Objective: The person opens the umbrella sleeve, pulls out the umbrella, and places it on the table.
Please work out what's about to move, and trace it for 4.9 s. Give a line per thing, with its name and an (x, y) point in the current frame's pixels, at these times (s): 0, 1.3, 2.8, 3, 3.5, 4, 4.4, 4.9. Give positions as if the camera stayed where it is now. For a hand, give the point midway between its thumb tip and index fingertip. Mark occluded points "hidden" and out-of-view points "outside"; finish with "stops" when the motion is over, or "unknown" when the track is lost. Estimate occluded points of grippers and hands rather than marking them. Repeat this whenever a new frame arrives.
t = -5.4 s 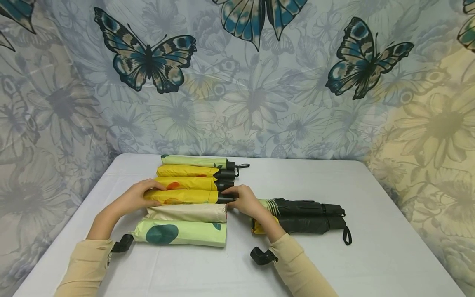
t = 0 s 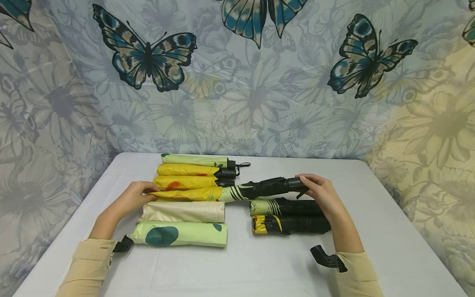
black and green folded umbrella: (261, 189) (290, 189) (292, 192) stops
left hand: (165, 196) (165, 196) (165, 196) (165, 197) (165, 197) (171, 190) (169, 182) (168, 177)
right hand: (306, 176) (335, 181) (333, 186) (332, 188) (330, 192) (333, 181) (317, 172) (294, 169)

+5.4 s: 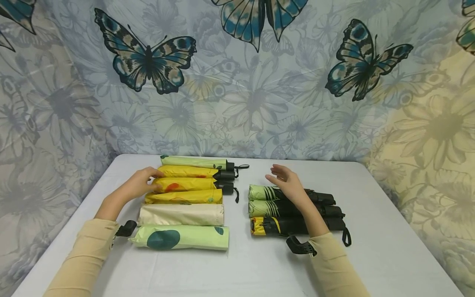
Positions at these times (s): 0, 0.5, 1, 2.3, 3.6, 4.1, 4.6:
right hand: (276, 170) (260, 172) (248, 175) (233, 186) (232, 193) stops

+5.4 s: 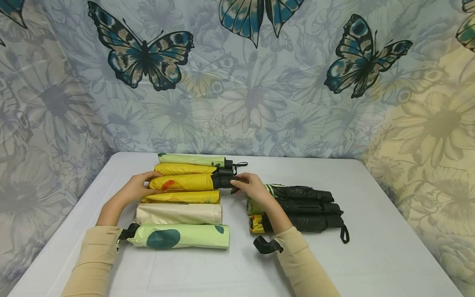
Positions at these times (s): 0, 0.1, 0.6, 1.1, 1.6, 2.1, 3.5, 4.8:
black and green folded umbrella: (224, 181) (224, 181) (228, 181) (232, 180) (236, 178) (242, 177) (274, 173) (288, 176)
right hand: (239, 179) (240, 178) (249, 176) (254, 174) (263, 171) (273, 167) (319, 161) (333, 170)

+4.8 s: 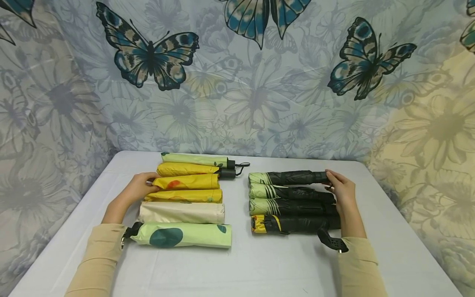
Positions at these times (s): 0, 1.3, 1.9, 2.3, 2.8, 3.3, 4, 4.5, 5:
left hand: (167, 185) (166, 184) (166, 184) (166, 184) (168, 180) (172, 167) (174, 167) (174, 169) (173, 171)
right hand: (335, 171) (328, 179) (329, 180) (328, 180) (325, 172) (307, 160) (277, 161) (255, 163) (241, 170)

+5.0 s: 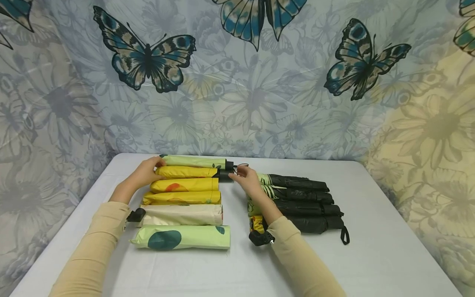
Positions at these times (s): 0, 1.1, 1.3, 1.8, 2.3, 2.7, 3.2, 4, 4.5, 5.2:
black and yellow folded umbrella: (223, 175) (224, 173) (223, 173) (219, 175) (222, 174) (223, 173) (231, 171) (236, 170) (241, 167) (254, 166)
right hand: (239, 171) (235, 174) (236, 173) (231, 173) (237, 170) (239, 167) (253, 164) (261, 163) (273, 157) (299, 153)

